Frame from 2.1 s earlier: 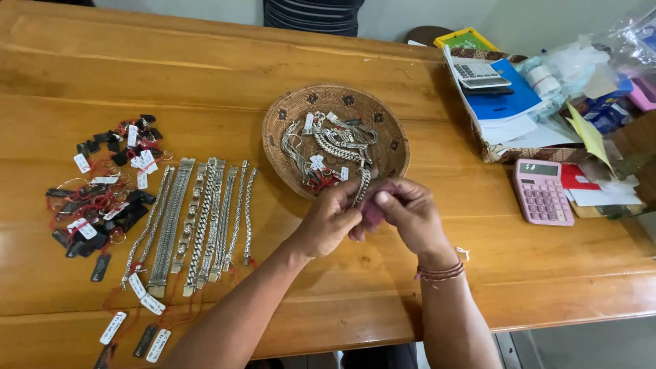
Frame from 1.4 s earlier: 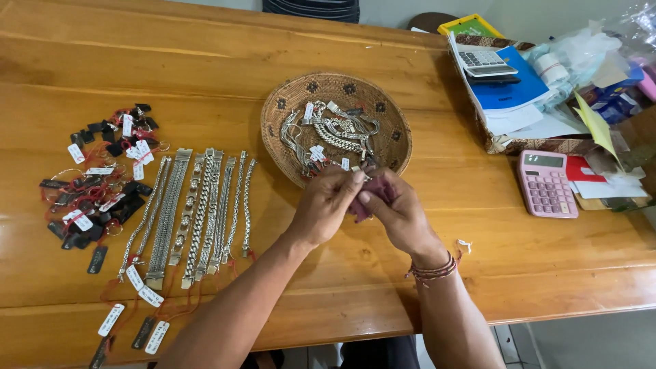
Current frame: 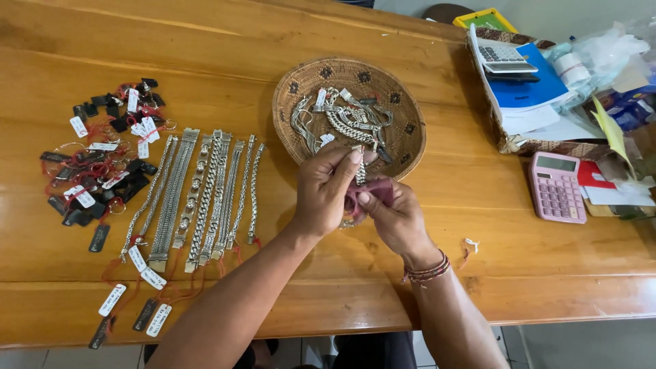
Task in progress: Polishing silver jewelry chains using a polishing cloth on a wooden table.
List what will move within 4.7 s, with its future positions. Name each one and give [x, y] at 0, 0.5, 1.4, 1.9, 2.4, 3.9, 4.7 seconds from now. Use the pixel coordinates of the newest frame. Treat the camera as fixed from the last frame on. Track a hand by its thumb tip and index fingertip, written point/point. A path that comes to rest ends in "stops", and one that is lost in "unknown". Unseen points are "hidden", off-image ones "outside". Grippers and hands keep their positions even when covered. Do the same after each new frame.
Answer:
maroon polishing cloth: [371, 193] [378, 192] [373, 192] [366, 194] [360, 200] [367, 202] [363, 211]
silver curb chain bracelet: [361, 174] [361, 174] [359, 175] [349, 174] [345, 176] [332, 164] [335, 174]
left hand: [361, 154]/[379, 161] [353, 150]/[370, 151] [355, 151]/[371, 152] [339, 140]/[356, 138] [334, 140]/[352, 138] [310, 125]/[328, 121] [313, 121]/[333, 125]
right hand: [358, 192]/[356, 202] [360, 199]/[357, 197] [358, 193]/[354, 183] [352, 198]/[345, 199] [346, 200]/[340, 200] [344, 204]/[338, 187] [348, 202]/[330, 190]

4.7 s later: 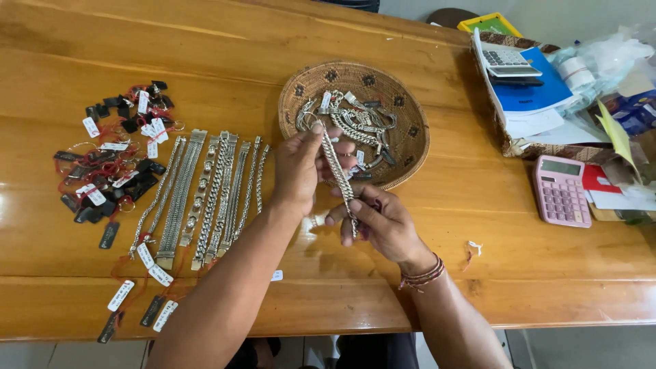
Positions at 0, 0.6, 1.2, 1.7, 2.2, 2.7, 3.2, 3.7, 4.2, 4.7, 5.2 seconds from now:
maroon polishing cloth: [367, 213] [386, 202] [384, 198] [379, 198] [377, 197] [381, 189] [363, 195] [371, 195] [383, 182] [387, 184] [370, 193]
silver curb chain bracelet: [339, 176] [373, 179] [355, 173] [344, 174] [360, 177] [346, 162] [370, 167] [357, 172] [364, 162] [360, 170] [357, 177]
left hand: [318, 125]/[338, 128] [383, 147]/[379, 198] [351, 142]/[361, 148] [354, 144]/[365, 150] [370, 146]/[371, 174] [336, 130]/[356, 143] [359, 155]/[361, 191] [353, 144]/[368, 147] [375, 150]/[382, 182] [378, 167]/[384, 200] [363, 152]/[381, 167]
right hand: [352, 204]/[334, 192] [374, 195]/[361, 169] [373, 192]/[373, 162] [354, 203]/[353, 197] [358, 190]/[366, 187] [387, 184]/[379, 175] [366, 184]/[377, 176] [351, 191]/[347, 200] [369, 182]/[367, 203] [371, 180]/[367, 201] [354, 195]/[354, 202]

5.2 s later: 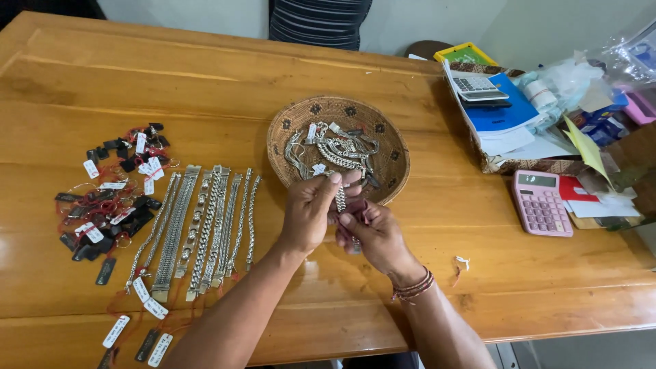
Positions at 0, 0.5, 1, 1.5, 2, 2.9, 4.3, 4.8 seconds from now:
maroon polishing cloth: [355, 213] [357, 203] [349, 216] [346, 217] [347, 218] [345, 228] [342, 232] [347, 227]
silver curb chain bracelet: [340, 199] [344, 191] [332, 197] [325, 193] [326, 193] [322, 197] stops
left hand: [342, 176]/[362, 189] [340, 173]/[359, 172] [322, 162]/[342, 157] [310, 157]/[330, 148] [310, 157]/[329, 147] [304, 155]/[324, 144] stops
right hand: [339, 216]/[340, 223] [348, 202]/[343, 222] [335, 221]/[331, 225] [332, 219]/[326, 225] [340, 219]/[332, 227] [332, 236]/[320, 232] [326, 232]/[311, 223] [335, 229]/[322, 233]

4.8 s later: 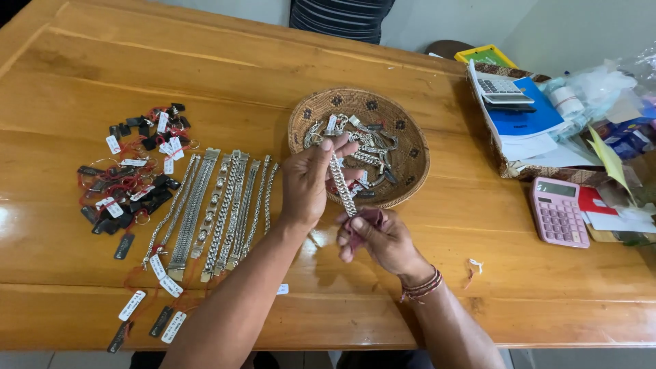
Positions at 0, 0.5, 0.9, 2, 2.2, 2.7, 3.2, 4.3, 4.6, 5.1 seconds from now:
maroon polishing cloth: [366, 221] [368, 214] [372, 210] [362, 219] [362, 213] [360, 221] [366, 221] [374, 218] [380, 215] [372, 214]
silver curb chain bracelet: [343, 189] [352, 185] [355, 183] [346, 190] [352, 187] [350, 191] [363, 199] [373, 237] [365, 227] [365, 198]
left hand: [328, 145]/[348, 135] [349, 156]/[366, 146] [355, 163]/[372, 149] [342, 155]/[366, 152] [348, 159]/[375, 157] [347, 157]/[374, 162] [360, 169]/[387, 174] [389, 187]/[391, 199] [379, 180]/[391, 188] [373, 168]/[389, 192]
right hand: [354, 222]/[340, 226] [358, 207]/[352, 219] [362, 203]/[351, 217] [346, 210]/[339, 214] [367, 199]/[357, 217] [353, 207]/[347, 211] [367, 202]/[357, 214] [378, 199]/[367, 220] [371, 207]/[367, 222] [372, 205]/[366, 201]

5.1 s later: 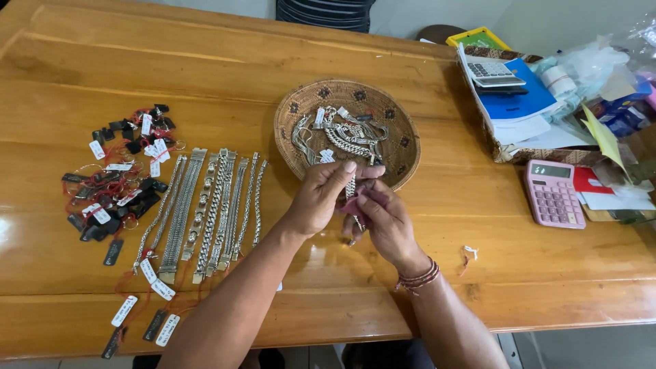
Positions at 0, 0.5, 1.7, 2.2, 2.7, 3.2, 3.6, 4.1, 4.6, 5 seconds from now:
maroon polishing cloth: [361, 206] [360, 214] [365, 201] [377, 229] [366, 259] [364, 285] [347, 312] [351, 314] [328, 301] [341, 206]
silver curb chain bracelet: [352, 191] [352, 192] [346, 241] [357, 245] [369, 250] [374, 264] [354, 281] [352, 278] [313, 270] [278, 269]
left hand: [356, 160]/[374, 183] [349, 163]/[378, 169] [351, 181]/[375, 178] [379, 208]/[404, 195] [372, 209]/[395, 212] [384, 216]/[407, 233] [349, 207]/[384, 229] [350, 214]/[380, 243] [277, 205]/[315, 221] [212, 270]/[228, 255]
right hand: [360, 198]/[355, 194] [363, 195]/[354, 208] [343, 198]/[376, 197] [366, 220]/[367, 216] [366, 266]/[361, 279] [367, 283]/[353, 296] [352, 313]/[337, 323] [358, 314]/[338, 329] [335, 296]/[323, 314] [326, 220]/[336, 228]

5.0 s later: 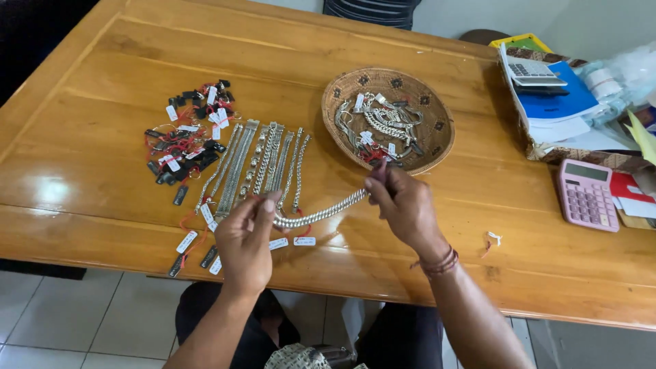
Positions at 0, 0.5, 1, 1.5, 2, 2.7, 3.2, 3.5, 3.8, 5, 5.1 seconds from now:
maroon polishing cloth: [378, 172] [300, 140] [290, 132] [417, 115] [436, 106] [473, 90] [439, 202] hidden hidden [393, 213] [408, 208]
silver curb chain bracelet: [322, 213] [311, 186] [303, 183] [323, 176] stops
silver flat link bracelet with tag: hidden hidden hidden hidden [388, 117] [426, 91] [392, 217] [402, 215] [392, 218] [387, 217] [394, 215]
left hand: [269, 207]/[281, 198] [306, 222]/[300, 225] [310, 213]/[299, 219] [346, 156]/[336, 153] [366, 111]/[367, 109] [395, 91]/[398, 88] [364, 227]/[355, 228] [362, 235]/[355, 221] [361, 235]/[357, 221] [357, 232]/[355, 233] [358, 232]/[355, 234]
right hand: [363, 182]/[371, 192] [297, 145]/[310, 141] [286, 127]/[301, 137] [413, 120]/[417, 120] [404, 126]/[408, 129] [453, 103]/[455, 98] [423, 213]/[443, 212] [459, 190]/[457, 182] [386, 218]/[389, 213] [395, 215]/[390, 214] [413, 211]/[408, 209]

